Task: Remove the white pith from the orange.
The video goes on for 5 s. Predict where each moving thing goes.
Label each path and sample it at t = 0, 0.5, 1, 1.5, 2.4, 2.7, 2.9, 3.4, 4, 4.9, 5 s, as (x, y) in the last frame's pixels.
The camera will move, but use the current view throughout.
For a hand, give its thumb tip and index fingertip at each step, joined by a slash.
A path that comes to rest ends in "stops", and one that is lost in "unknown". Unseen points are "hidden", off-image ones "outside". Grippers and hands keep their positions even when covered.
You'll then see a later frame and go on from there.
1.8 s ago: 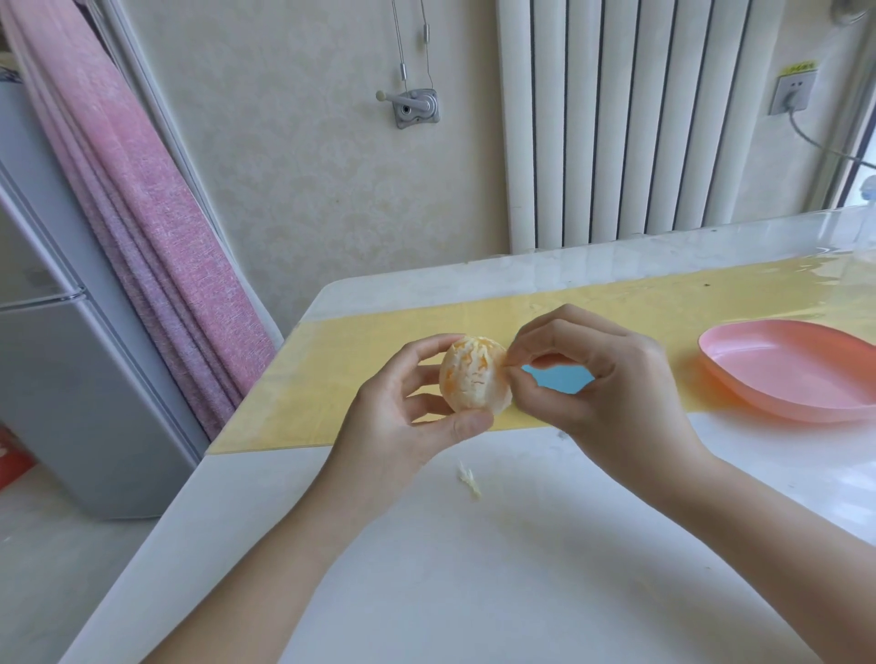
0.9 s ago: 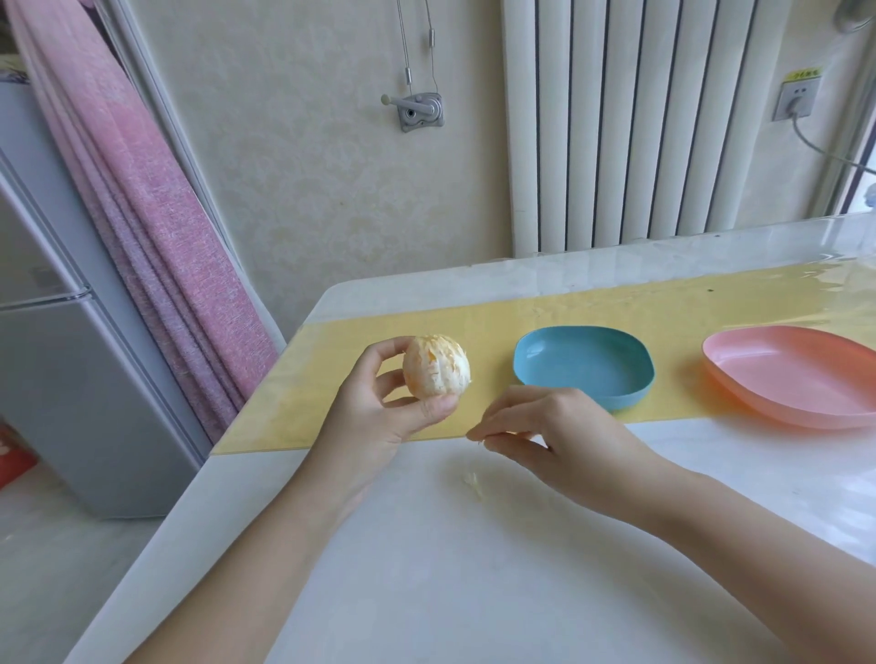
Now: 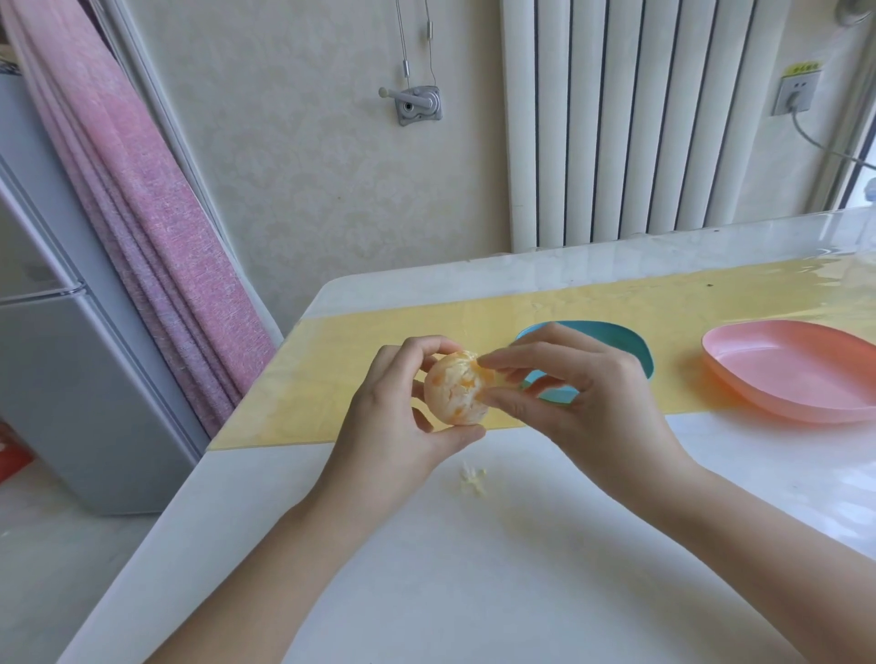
peeled orange: (458, 387) (459, 388) (458, 384) (459, 388) (431, 368) (437, 373) (436, 375) (461, 395) (458, 396) (468, 397) (468, 396)
left hand: (486, 433)/(470, 352) (467, 420)/(472, 350) (497, 429)/(461, 351) (507, 432)/(469, 348) (473, 413)/(441, 336) (466, 420)/(451, 332) (462, 418)/(454, 334) (493, 442)/(484, 353) (489, 443)/(485, 357) (509, 454)/(487, 360) (515, 447)/(486, 359)
right hand: (484, 395)/(481, 369) (484, 413)/(492, 408) (490, 393)/(487, 362) (493, 376)/(492, 378) (485, 427)/(459, 425) (488, 433)/(477, 440) (489, 422)/(472, 426) (484, 401)/(484, 381) (490, 414)/(491, 408) (502, 391)/(508, 392) (503, 393)/(508, 395)

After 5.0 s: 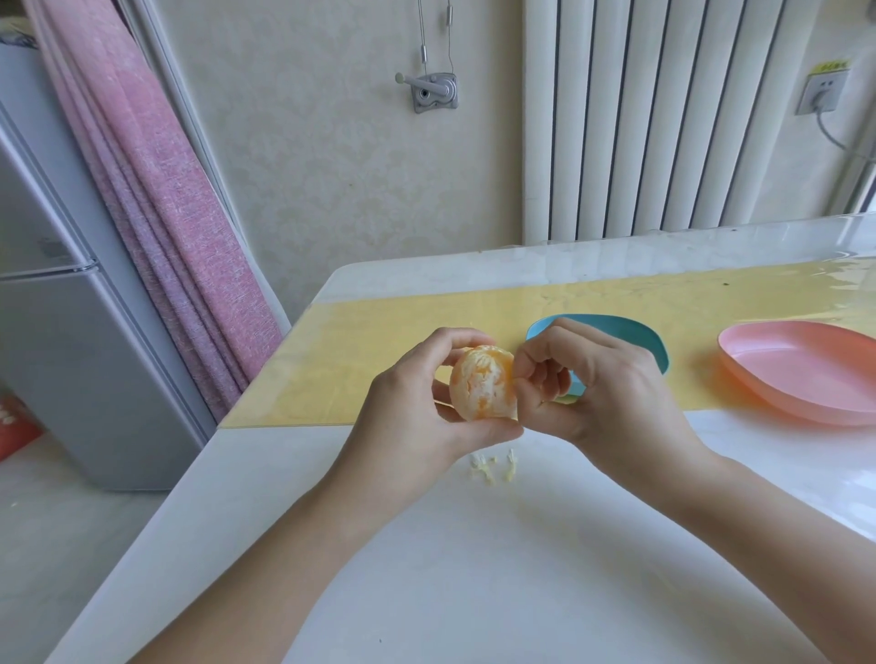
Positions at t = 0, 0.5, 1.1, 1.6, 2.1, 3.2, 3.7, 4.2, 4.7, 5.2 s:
peeled orange: (483, 383) (470, 371) (476, 373) (478, 378) (437, 363) (457, 375) (468, 384) (465, 378) (467, 382) (476, 381)
left hand: (528, 435)/(502, 347) (516, 419)/(485, 331) (522, 408)/(486, 328) (541, 412)/(481, 338) (484, 396)/(438, 331) (477, 408)/(468, 338) (518, 415)/(482, 344) (525, 418)/(487, 347) (525, 426)/(479, 354) (527, 431)/(500, 353)
right hand: (519, 381)/(524, 383) (503, 377)/(499, 358) (511, 381)/(516, 382) (519, 376)/(524, 386) (496, 392)/(494, 413) (487, 395)/(494, 392) (499, 400)/(509, 399) (490, 393)/(487, 353) (502, 372)/(497, 377) (504, 370)/(502, 374)

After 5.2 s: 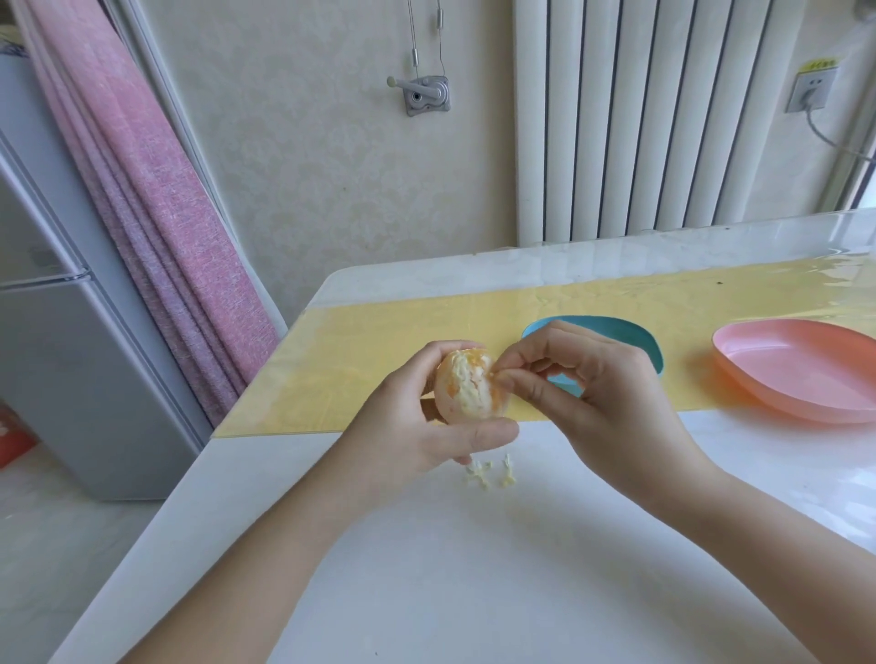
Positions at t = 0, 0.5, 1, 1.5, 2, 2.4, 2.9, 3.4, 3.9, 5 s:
peeled orange: (471, 386) (437, 380) (451, 389) (462, 401) (463, 393) (465, 392) (468, 388) (474, 382) (474, 386) (478, 375)
left hand: (523, 436)/(495, 357) (451, 423)/(454, 350) (463, 432)/(478, 359) (475, 446)/(504, 373) (478, 440)/(495, 359) (483, 442)/(496, 353) (500, 441)/(501, 345) (507, 435)/(489, 323) (499, 438)/(499, 353) (504, 426)/(496, 336)
right hand: (499, 374)/(497, 378) (488, 438)/(492, 442) (487, 409)/(494, 391) (482, 417)/(486, 411) (488, 398)/(485, 386) (493, 389)/(492, 388) (502, 387)/(503, 390) (507, 376)/(498, 350) (505, 378)/(509, 375) (512, 374)/(505, 366)

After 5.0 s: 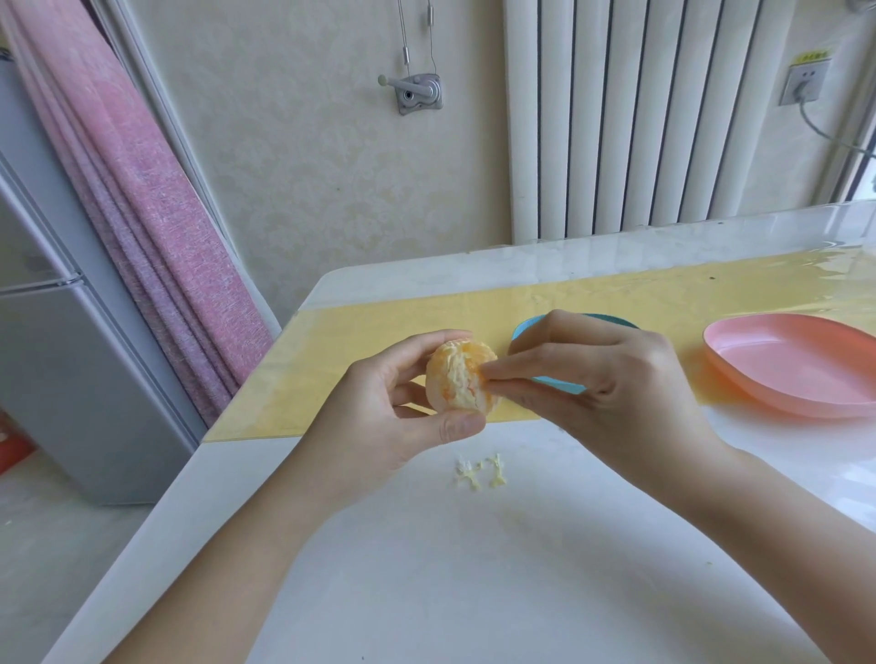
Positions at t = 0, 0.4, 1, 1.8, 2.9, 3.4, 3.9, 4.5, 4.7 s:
peeled orange: (461, 376) (464, 379) (433, 353) (420, 369) (451, 374) (453, 372) (456, 368) (451, 375) (454, 378)
left hand: (487, 428)/(480, 337) (487, 427)/(483, 347) (452, 386)/(441, 338) (456, 398)/(442, 335) (480, 420)/(455, 355) (472, 426)/(454, 341) (490, 418)/(457, 345) (490, 436)/(455, 348) (487, 426)/(458, 353)
right hand: (495, 376)/(489, 367) (497, 360)/(495, 359) (481, 401)/(483, 405) (472, 433)/(465, 429) (482, 381)/(478, 363) (478, 396)/(488, 388) (489, 376)/(499, 366) (486, 376)/(486, 372) (490, 372)/(491, 369)

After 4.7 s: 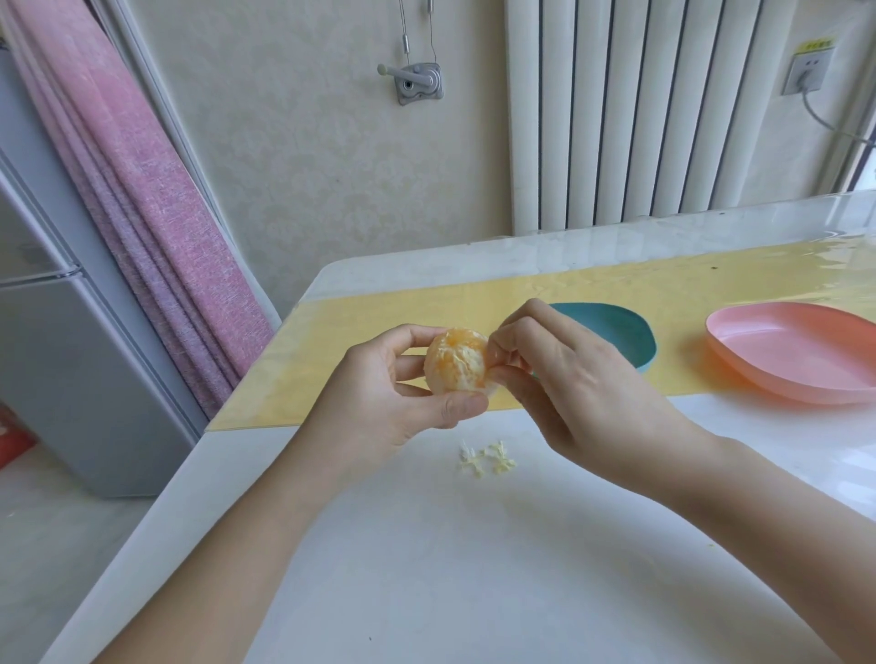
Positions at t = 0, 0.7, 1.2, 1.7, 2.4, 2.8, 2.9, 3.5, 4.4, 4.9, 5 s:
peeled orange: (460, 364) (480, 375) (463, 359) (472, 367) (427, 330) (425, 337) (428, 339) (439, 353) (459, 364) stops
left hand: (493, 411)/(463, 339) (499, 385)/(507, 376) (477, 379)/(484, 349) (478, 376)/(490, 360) (452, 345)/(450, 327) (454, 379)/(426, 309) (459, 383)/(427, 309) (483, 394)/(440, 323) (490, 397)/(477, 334) stops
right hand: (496, 357)/(497, 355) (509, 345)/(504, 346) (497, 366)/(481, 333) (505, 341)/(501, 345) (479, 407)/(476, 404) (495, 416)/(481, 419) (504, 393)/(474, 402) (502, 408)/(470, 404) (492, 368)/(498, 364) stops

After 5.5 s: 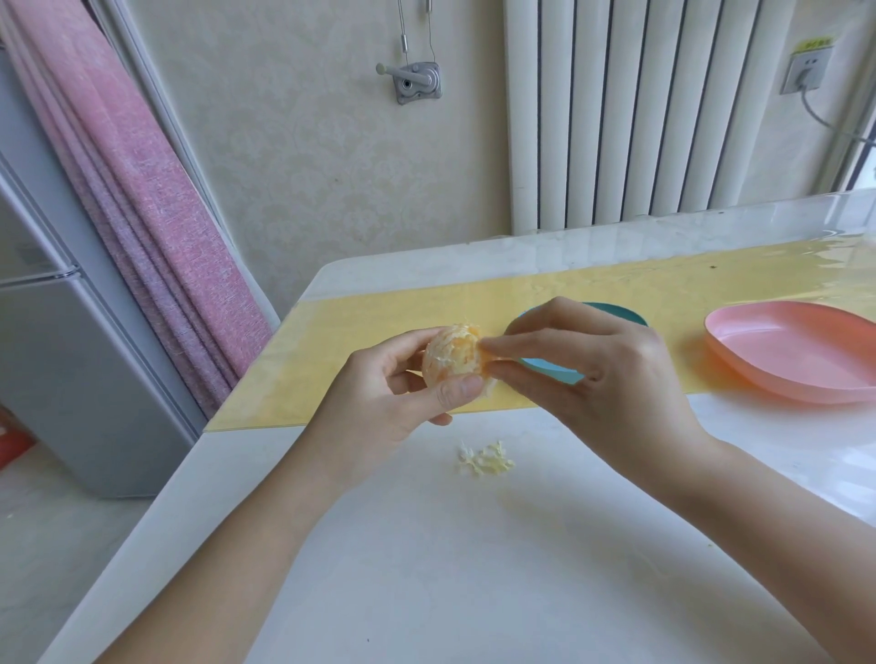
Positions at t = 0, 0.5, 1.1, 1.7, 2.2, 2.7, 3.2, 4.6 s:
peeled orange: (457, 361) (457, 357) (434, 335) (431, 343) (455, 366) (456, 372) (456, 362) (430, 354)
left hand: (483, 385)/(479, 337) (469, 370)/(470, 348) (428, 330)/(456, 344) (432, 340)/(458, 351) (456, 349)/(474, 376) (476, 366)/(484, 361) (462, 349)/(482, 372) (473, 386)/(443, 329)
right hand: (496, 357)/(489, 340) (500, 368)/(500, 370) (479, 385)/(469, 389) (500, 393)/(465, 396) (485, 369)/(469, 339) (483, 386)/(487, 383) (484, 368)/(477, 345) (481, 398)/(491, 395)

